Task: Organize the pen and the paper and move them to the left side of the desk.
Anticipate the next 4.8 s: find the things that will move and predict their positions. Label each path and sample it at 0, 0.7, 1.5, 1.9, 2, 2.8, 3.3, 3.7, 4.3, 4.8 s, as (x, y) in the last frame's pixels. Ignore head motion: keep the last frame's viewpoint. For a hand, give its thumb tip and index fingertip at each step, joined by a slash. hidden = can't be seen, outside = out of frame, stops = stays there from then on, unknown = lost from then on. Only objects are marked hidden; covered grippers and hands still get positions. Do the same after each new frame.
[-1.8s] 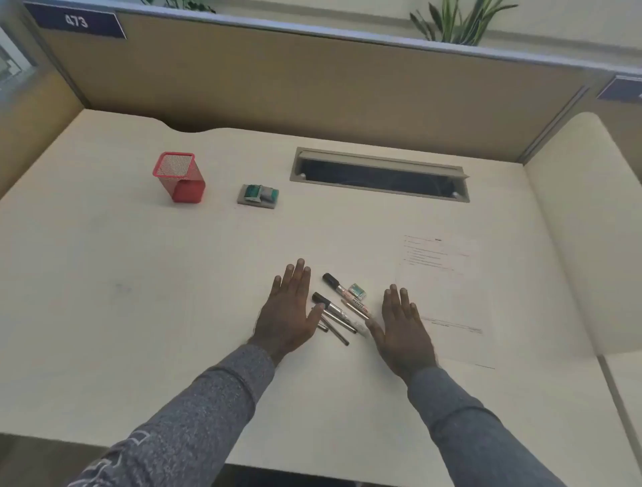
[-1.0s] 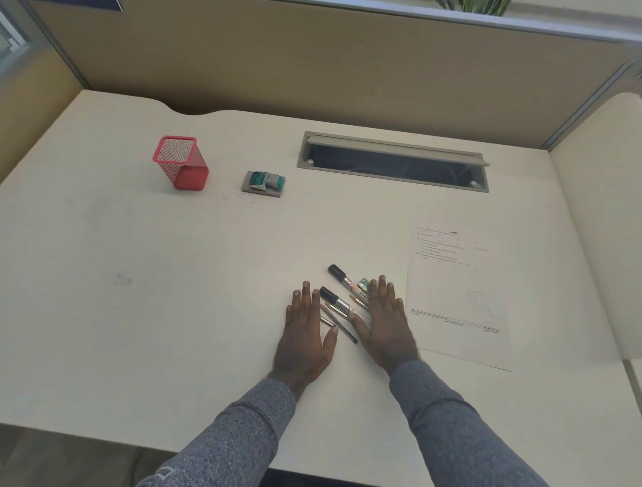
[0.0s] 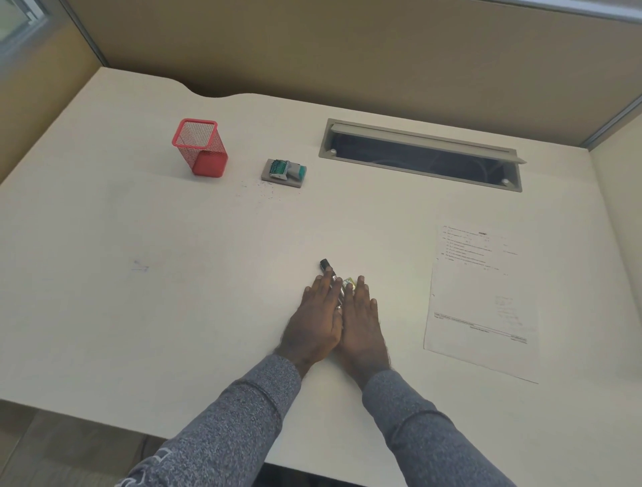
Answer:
printed paper sheet: (485, 299) (485, 299) (485, 299) (485, 299) (485, 299) (476, 291) (452, 288) (397, 290) (365, 306) (330, 298)
white marker with black cap: (330, 273) (272, 259) (194, 244) (182, 249) stops
small eraser in teal sleeve: (348, 282) (287, 267) (228, 260) (199, 257) stops
left hand: (335, 308)/(338, 278) (268, 293)/(276, 263) (183, 277)/(195, 247) (183, 266)/(190, 234) (204, 262)/(206, 228) (438, 320)/(434, 289) (402, 315)/(407, 286) (343, 322)/(349, 290) (311, 344)/(318, 309) (282, 243)/(283, 214)
right hand: (341, 312)/(351, 282) (275, 299)/(285, 269) (186, 283)/(204, 260) (194, 283)/(215, 253) (222, 284)/(246, 253) (480, 330)/(505, 311) (449, 330)/(470, 313) (389, 334)/(412, 314) (359, 354)/(383, 333) (357, 285)/(378, 262)

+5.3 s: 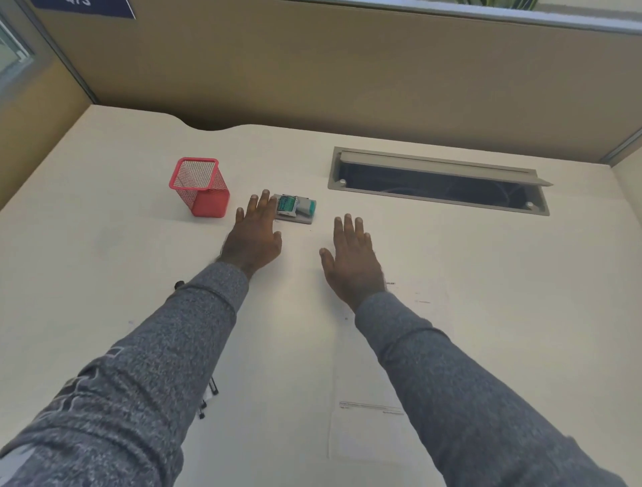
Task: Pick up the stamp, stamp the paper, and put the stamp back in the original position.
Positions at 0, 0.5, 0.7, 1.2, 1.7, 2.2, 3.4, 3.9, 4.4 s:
teal and grey stamp: (297, 206) (297, 206) (296, 205) (312, 194) (309, 197) (298, 206) (385, 245) (474, 418) (461, 429)
left hand: (274, 230)/(272, 195) (272, 211)/(282, 192) (273, 217)/(281, 196) (275, 217)/(283, 203) (273, 186)/(281, 188) (273, 184)/(281, 187) (273, 223)/(285, 209) (345, 356)/(348, 326) (366, 400)/(354, 349)
right hand: (326, 246)/(339, 219) (312, 214)/(311, 197) (303, 211)/(310, 207) (317, 189)/(323, 181) (322, 193)/(312, 178) (306, 212)/(289, 192) (405, 252)/(414, 240) (493, 428)/(493, 403) (484, 442)/(470, 418)

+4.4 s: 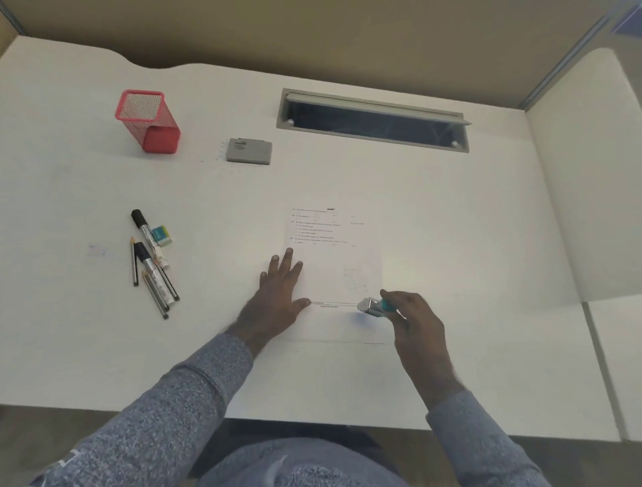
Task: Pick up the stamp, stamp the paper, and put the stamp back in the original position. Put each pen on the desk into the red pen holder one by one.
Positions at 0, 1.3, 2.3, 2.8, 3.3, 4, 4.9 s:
teal and grey stamp: (375, 306) (359, 325) (364, 233) (293, 170) (254, 146) stops
left hand: (307, 298)/(297, 261) (305, 304)/(296, 264) (290, 288)/(284, 257) (254, 248)/(245, 225) (253, 245)/(244, 221) (250, 240)/(243, 215) (115, 258)/(117, 237)
right hand: (391, 313)/(381, 296) (385, 340)/(365, 313) (383, 239)/(376, 240) (300, 177)/(303, 178) (264, 148)/(266, 143) (269, 137)/(272, 132) (162, 277)/(177, 278)

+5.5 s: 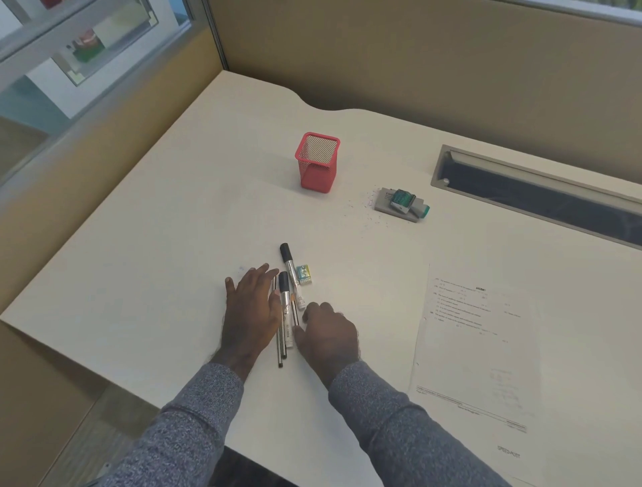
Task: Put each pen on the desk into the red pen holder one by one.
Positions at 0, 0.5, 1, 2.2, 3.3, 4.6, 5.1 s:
thin black ballpoint pen: (296, 311) (304, 286) (282, 169) (310, 163) (313, 172) (313, 172) hidden
thin black ballpoint pen: (283, 337) (283, 337) (283, 337) (281, 331) (293, 186) (304, 159) hidden
thin black ballpoint pen: (279, 344) (279, 344) (279, 344) (279, 344) (279, 344) (324, 272) (333, 242)
left hand: (271, 293)/(275, 272) (285, 278)/(291, 263) (266, 160)/(269, 156) (296, 147)/(301, 142) (272, 167)/(275, 160) (302, 149)/(305, 142) (322, 221)/(332, 212)
right hand: (299, 321)/(308, 315) (316, 302)/(315, 305) (338, 278)/(332, 271) (298, 399)/(297, 371) (308, 309)/(308, 302) (334, 292)/(328, 282) (334, 259)/(328, 256)

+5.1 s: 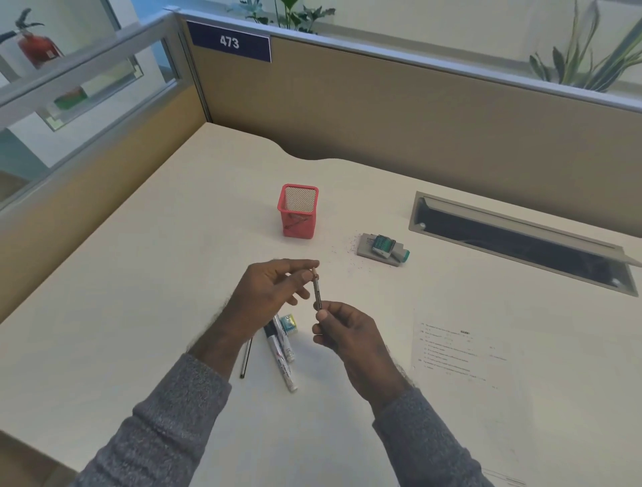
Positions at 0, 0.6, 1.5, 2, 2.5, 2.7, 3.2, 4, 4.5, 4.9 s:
white marker with black cap: (284, 339) (284, 339) (284, 339) (284, 339) (284, 339) (284, 339) (284, 339) (284, 339) (284, 339) (289, 314)
white marker with black cap: (280, 355) (280, 355) (280, 355) (280, 355) (280, 355) (281, 346) (296, 330) (328, 264) (286, 180) (285, 194)
thin black ballpoint pen: (317, 292) (278, 188) (295, 210) hidden hidden hidden hidden hidden hidden hidden
thin black ballpoint pen: (246, 357) (246, 357) (261, 326) (319, 266) (286, 187) (290, 197) (297, 212) hidden hidden hidden
left hand: (307, 273)/(316, 265) (274, 179)/(273, 177) (286, 197)/(291, 193) (305, 245)/(312, 244) (276, 175)/(277, 172) (284, 180)/(285, 181) (286, 200)/(293, 199) (305, 231)/(310, 228) (281, 166)/(279, 158) (288, 196)/(288, 187)
right hand: (320, 312)/(313, 309) (243, 392)/(241, 375) (273, 346)/(268, 335) (332, 285)/(325, 274) (287, 375)/(298, 356) (288, 379)/(295, 355) (306, 365)/(305, 353) (345, 291)/(340, 283) (288, 350)/(298, 339) (303, 345)/(308, 345)

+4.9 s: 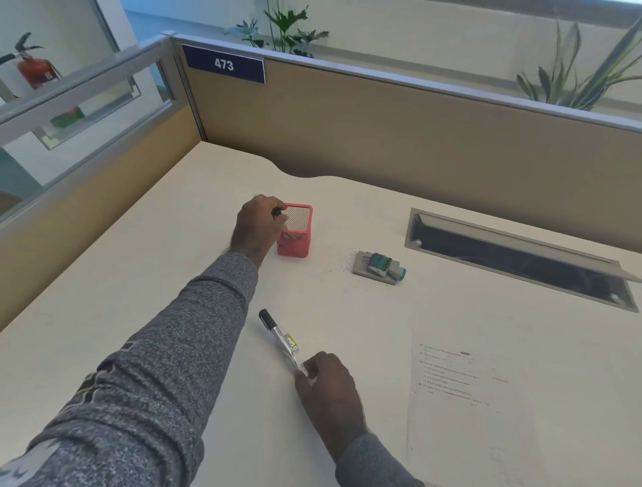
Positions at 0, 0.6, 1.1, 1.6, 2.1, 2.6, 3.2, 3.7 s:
white marker with black cap: (283, 342) (338, 281) (295, 216) (287, 212) (295, 220) (304, 228) stops
white marker with black cap: (280, 215) (286, 221) (293, 228) stops
small eraser in teal sleeve: (291, 343) (291, 343) (291, 343) (286, 342) (301, 349) (327, 274) (282, 211) hidden
left hand: (283, 216)/(283, 206) (311, 221)/(317, 218) (272, 191)/(273, 179) (284, 202)/(286, 193) (287, 214)/(290, 204) (321, 272)/(328, 261) (282, 210)/(280, 205) (279, 215)/(285, 211)
right hand: (299, 371)/(304, 370) (348, 323)/(345, 318) (310, 348)/(309, 335) (287, 383)/(283, 357) (307, 355)/(298, 344) (333, 277)/(339, 269) (362, 325)/(359, 316) (404, 343)/(398, 333)

